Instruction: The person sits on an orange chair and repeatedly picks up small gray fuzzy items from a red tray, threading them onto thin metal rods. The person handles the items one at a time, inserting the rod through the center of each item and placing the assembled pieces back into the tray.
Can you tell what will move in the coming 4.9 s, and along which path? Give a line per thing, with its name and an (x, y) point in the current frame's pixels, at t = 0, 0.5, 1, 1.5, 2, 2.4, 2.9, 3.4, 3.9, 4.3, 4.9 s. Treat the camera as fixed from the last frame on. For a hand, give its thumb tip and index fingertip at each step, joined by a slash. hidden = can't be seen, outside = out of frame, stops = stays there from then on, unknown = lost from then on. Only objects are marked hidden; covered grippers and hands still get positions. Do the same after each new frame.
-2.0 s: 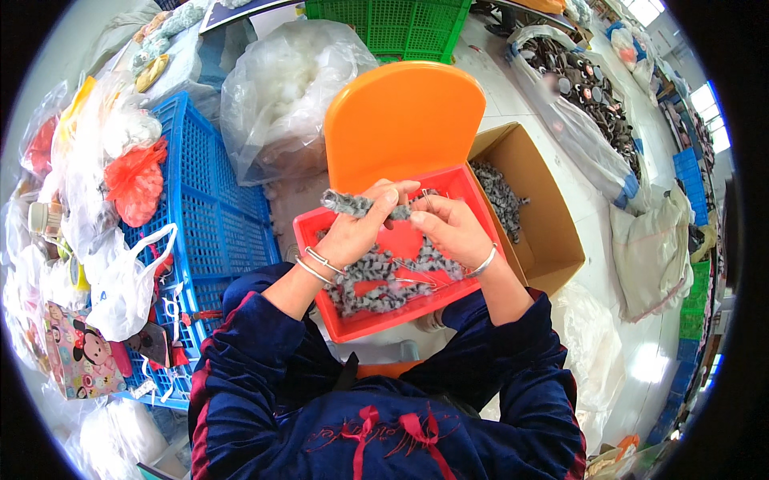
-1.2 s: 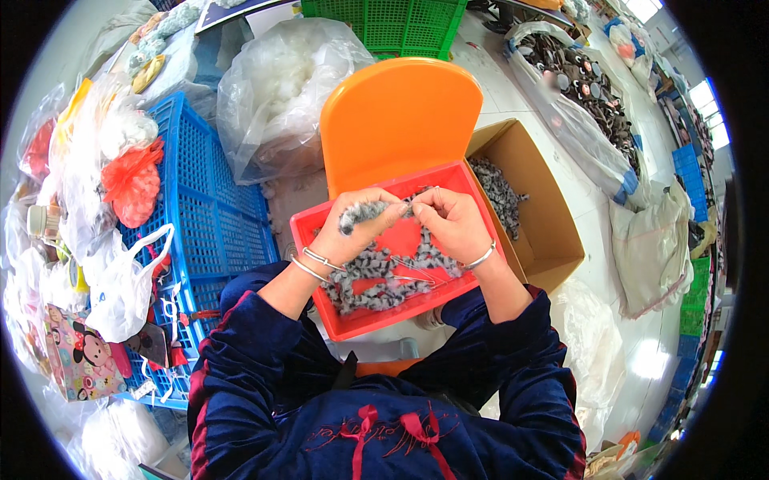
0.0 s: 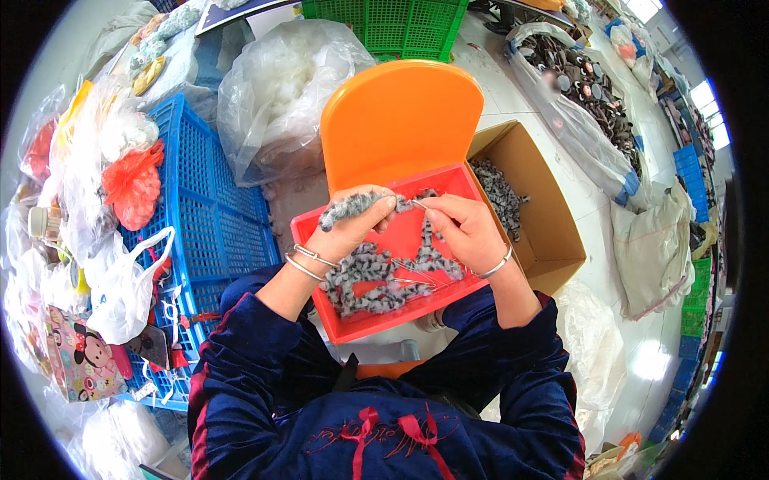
gray striped fuzzy tail piece: (361, 205) (359, 208) (365, 217) (362, 210) (346, 195) (352, 191) (356, 190) (356, 191) (377, 218) (370, 195) (367, 200)
left hand: (392, 202)/(395, 206) (394, 204)/(397, 205) (399, 215)/(403, 216) (401, 209)/(406, 210) (384, 192)/(388, 199) (393, 200)/(395, 204) (399, 201)/(402, 206) (402, 200)/(404, 205) (408, 196)/(413, 196) (393, 182)/(418, 191) (397, 186)/(419, 195)
right hand: (430, 215)/(423, 205) (424, 219)/(424, 219) (425, 223)/(427, 223) (414, 221)/(415, 224) (432, 216)/(434, 218) (426, 215)/(426, 218) (422, 213)/(417, 216) (420, 209)/(420, 212) (425, 194)/(424, 203) (431, 193)/(405, 192) (423, 195)/(403, 196)

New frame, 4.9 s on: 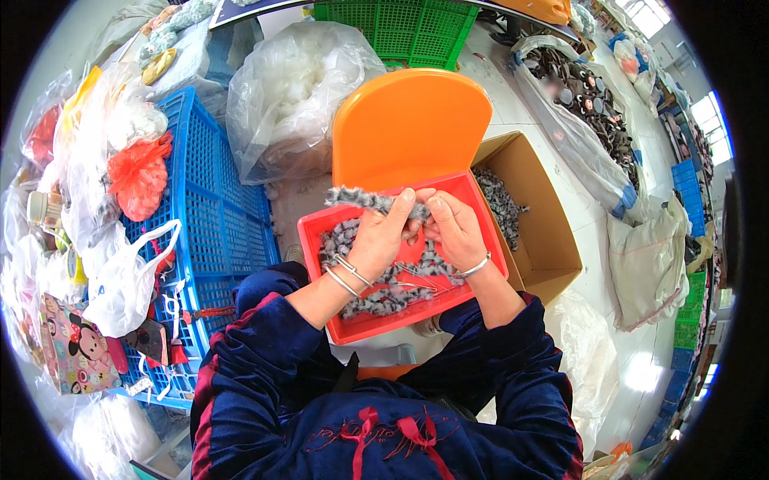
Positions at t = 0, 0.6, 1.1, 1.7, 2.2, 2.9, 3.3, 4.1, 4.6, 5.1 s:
gray striped fuzzy tail piece: hidden hidden hidden hidden (387, 219) (410, 221) (412, 218) (400, 180) (379, 194) (377, 200)
thin metal rod: hidden hidden hidden hidden hidden hidden (430, 218) (438, 189) (444, 190) (430, 212)
left hand: (408, 191)/(428, 200) (411, 190)/(432, 198) (422, 200)/(435, 201) (386, 232)/(380, 224) (389, 225)/(379, 224) (405, 230)/(417, 215) (401, 227)/(412, 213) (386, 190)/(411, 180) (406, 207)/(410, 203) (410, 216)/(413, 210)
right hand: (432, 200)/(412, 200) (428, 206)/(429, 234) (434, 210)/(427, 229) (419, 269)/(432, 266) (421, 252)/(421, 254) (425, 231)/(426, 218) (429, 224)/(433, 221) (441, 196)/(440, 196) (445, 200)/(444, 202) (440, 216)/(443, 214)

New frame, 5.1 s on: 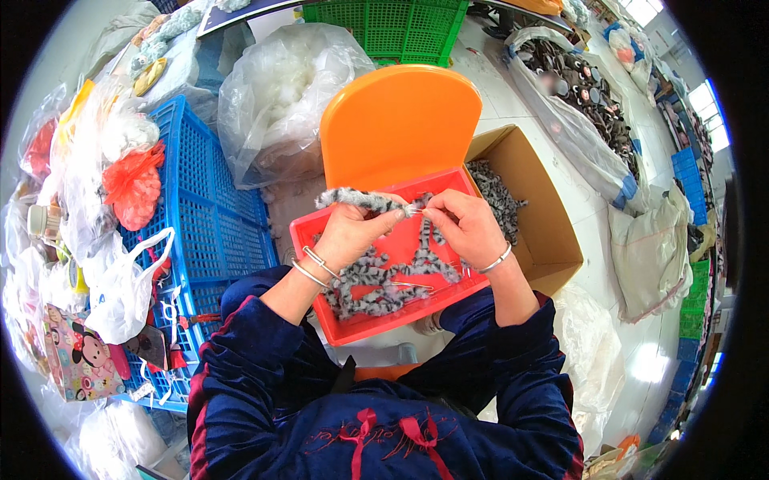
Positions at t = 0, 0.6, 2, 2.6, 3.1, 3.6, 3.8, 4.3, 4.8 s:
gray striped fuzzy tail piece: (367, 200) (366, 202) (366, 181) (368, 180) (369, 185) (365, 193) (367, 195) (364, 196) (375, 193)
left hand: (399, 215)/(403, 209) (402, 219)/(406, 218) (397, 205)/(404, 212) (394, 199)/(398, 203) (399, 211)/(400, 211) (399, 199)/(401, 205) (398, 200)/(404, 211) (399, 201)/(404, 209) (411, 199)/(414, 220)
right hand: (431, 214)/(433, 212) (415, 220)/(416, 221) (410, 218)/(409, 221) (416, 216)/(415, 219) (414, 218)/(415, 219) (431, 191)/(420, 212) (422, 199)/(410, 220) stops

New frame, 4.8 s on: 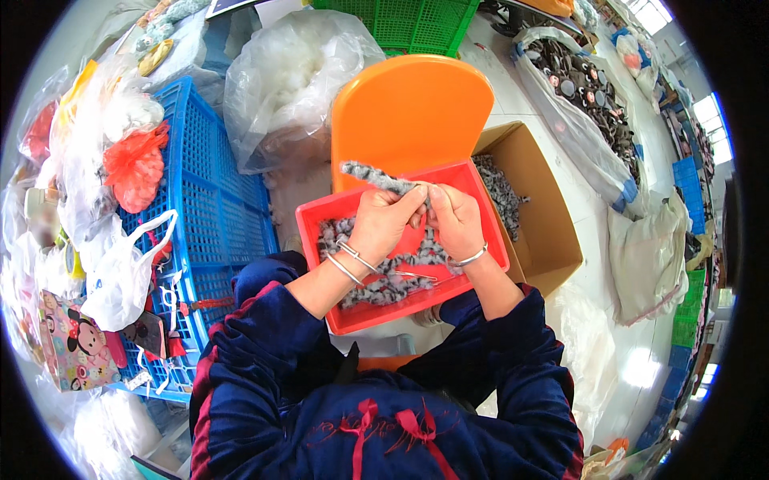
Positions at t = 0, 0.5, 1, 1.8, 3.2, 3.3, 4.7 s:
gray striped fuzzy tail piece: hidden (377, 216) (386, 214) (383, 213) (383, 201) stops
thin metal rod: hidden hidden hidden hidden (398, 238) (398, 236) (486, 178)
left hand: (422, 189)/(424, 210) (369, 221)/(362, 216) (383, 229)/(377, 231) (376, 230)/(373, 225) (386, 186)/(393, 196) (385, 184)/(392, 194) (407, 209)/(410, 206)
right hand: (433, 188)/(424, 206) (468, 216)/(472, 225) (411, 269)/(412, 266) (421, 256)/(422, 250) (409, 246)/(407, 242) (412, 243)/(409, 238) (520, 192)/(473, 166)

